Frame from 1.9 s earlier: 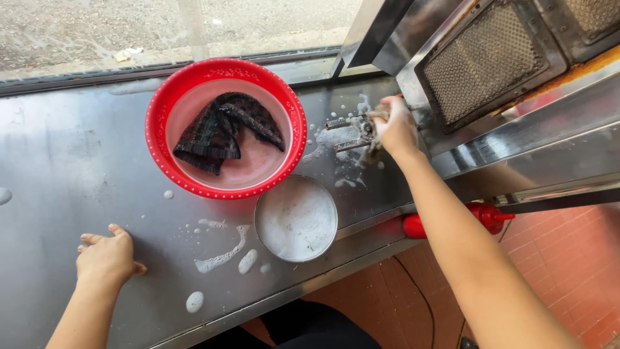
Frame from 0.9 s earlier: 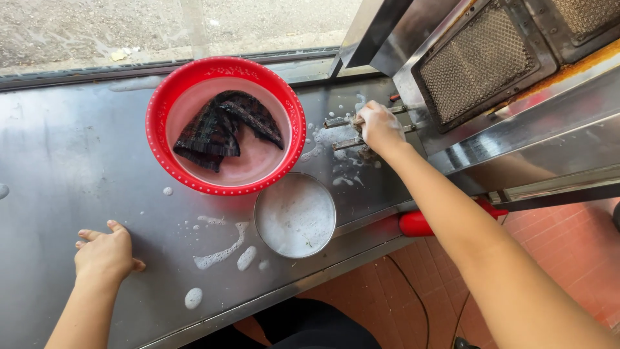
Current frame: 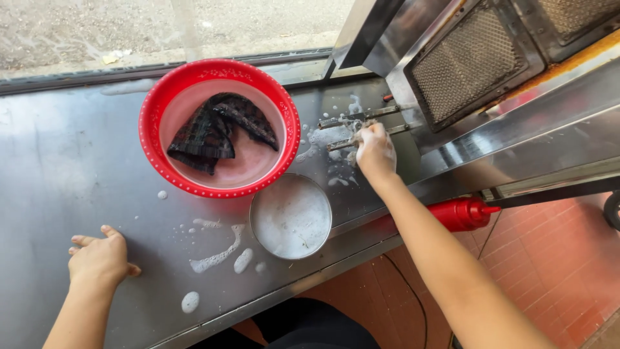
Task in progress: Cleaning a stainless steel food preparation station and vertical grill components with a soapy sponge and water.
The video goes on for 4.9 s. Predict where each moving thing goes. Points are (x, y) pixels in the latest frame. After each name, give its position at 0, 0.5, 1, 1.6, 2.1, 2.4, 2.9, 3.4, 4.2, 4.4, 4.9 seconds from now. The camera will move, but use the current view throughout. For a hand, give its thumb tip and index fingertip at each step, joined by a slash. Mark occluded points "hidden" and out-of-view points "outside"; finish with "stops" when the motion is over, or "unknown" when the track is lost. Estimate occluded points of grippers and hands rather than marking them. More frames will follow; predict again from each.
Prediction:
soapy grey-brown mesh scrubbing cloth: (364, 136) (358, 126) (351, 131) (355, 165) (351, 149) (348, 149) (349, 151) (348, 151) (351, 154) (353, 161) (352, 159)
right hand: (361, 142)/(358, 137) (356, 118)/(368, 108) (361, 132)/(352, 125) (364, 168)/(369, 160) (349, 124)/(352, 120) (345, 131)/(345, 128) (347, 124)/(348, 123) (332, 135)/(343, 122) (350, 131)/(348, 127) (345, 123)/(345, 124) (353, 128)/(349, 130)

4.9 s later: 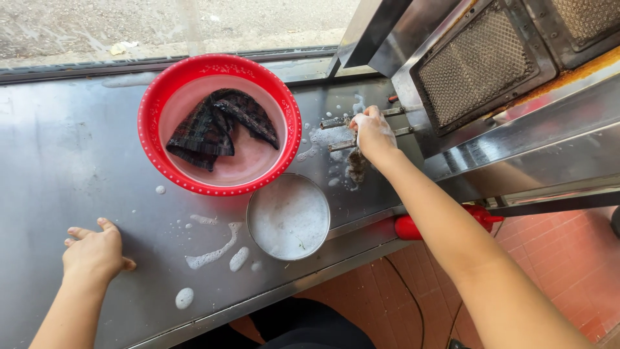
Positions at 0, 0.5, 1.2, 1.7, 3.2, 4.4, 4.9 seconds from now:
soapy grey-brown mesh scrubbing cloth: (356, 159) (348, 163) (365, 169) (330, 159) (372, 156) stops
right hand: (357, 128)/(353, 130) (356, 138)/(357, 132) (381, 154)/(383, 152) (338, 144)/(349, 133) (400, 138)/(396, 129) (403, 135)/(400, 126) (398, 138)/(393, 129)

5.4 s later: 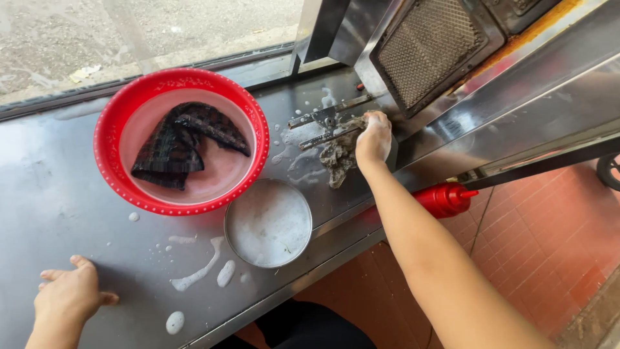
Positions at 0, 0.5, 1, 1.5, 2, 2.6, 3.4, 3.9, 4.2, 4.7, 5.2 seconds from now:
right hand: (368, 124)/(363, 113) (356, 129)/(350, 119) (362, 129)/(353, 119) (367, 125)/(358, 114) (356, 128)/(349, 114) (348, 104)/(355, 91) (347, 109)/(348, 101) (346, 104)/(346, 99) (348, 107)/(348, 103) (359, 98)/(361, 94) (346, 104)/(345, 99)

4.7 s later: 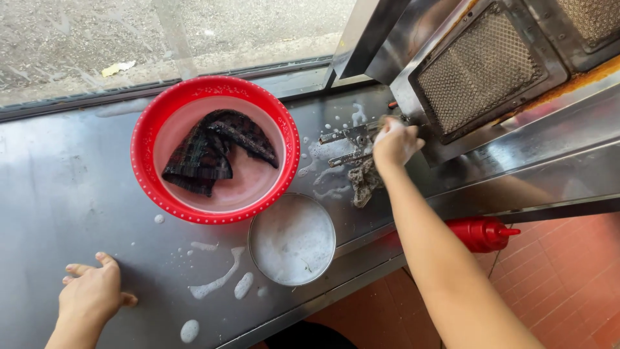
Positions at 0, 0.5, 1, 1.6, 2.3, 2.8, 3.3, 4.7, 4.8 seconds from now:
soapy grey-brown mesh scrubbing cloth: (366, 173) (361, 174) (364, 175) (367, 174) (359, 168) (359, 165) hidden (269, 237) (259, 237)
left hand: (131, 301)/(94, 255) (129, 305)/(92, 256) (127, 305)/(90, 257) (131, 306)/(95, 257) (127, 305)/(92, 255) (123, 308)/(87, 256) (106, 316)/(74, 264) (116, 316)/(81, 263) (117, 316)/(82, 263)
right hand: (389, 125)/(391, 122) (375, 130)/(375, 125) (385, 128)/(386, 120) (370, 125)/(370, 123) (365, 124)/(361, 120) (377, 133)/(369, 123) unknown

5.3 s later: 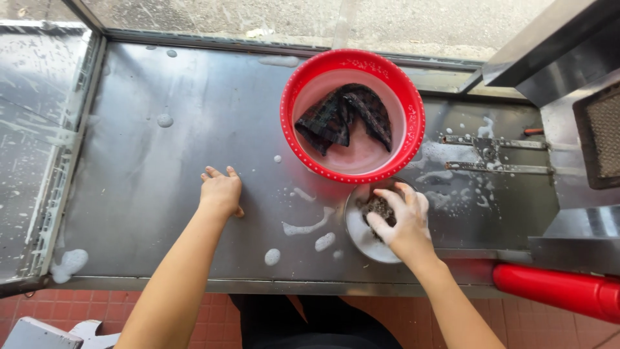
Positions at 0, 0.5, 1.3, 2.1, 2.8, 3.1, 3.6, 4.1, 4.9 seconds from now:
soapy grey-brown mesh scrubbing cloth: (380, 209) (377, 206) (384, 207) (420, 221) (405, 218) (426, 210) (466, 174) (466, 163) (495, 142)
right hand: (372, 218)/(380, 194) (366, 230)/(369, 196) (372, 209)/(384, 192) (451, 194)/(415, 187) (417, 189)/(408, 191) (452, 189)/(427, 191) (495, 151)/(492, 150) (488, 147)/(490, 149) (487, 144)/(491, 135)

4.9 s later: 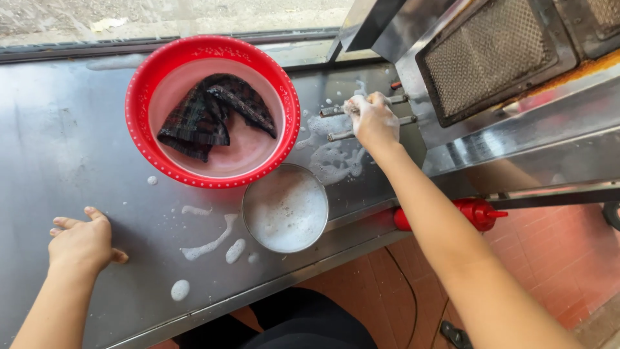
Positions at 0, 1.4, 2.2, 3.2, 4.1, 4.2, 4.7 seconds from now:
soapy grey-brown mesh scrubbing cloth: (356, 109) (365, 108) (378, 101) (378, 92) (401, 82) (407, 88) (402, 97)
right hand: (349, 113)/(351, 103) (358, 105)/(368, 99) (385, 88)/(397, 74) (381, 96)/(378, 88) (395, 88)/(399, 77) (404, 90)/(417, 79) (398, 99)/(410, 97)

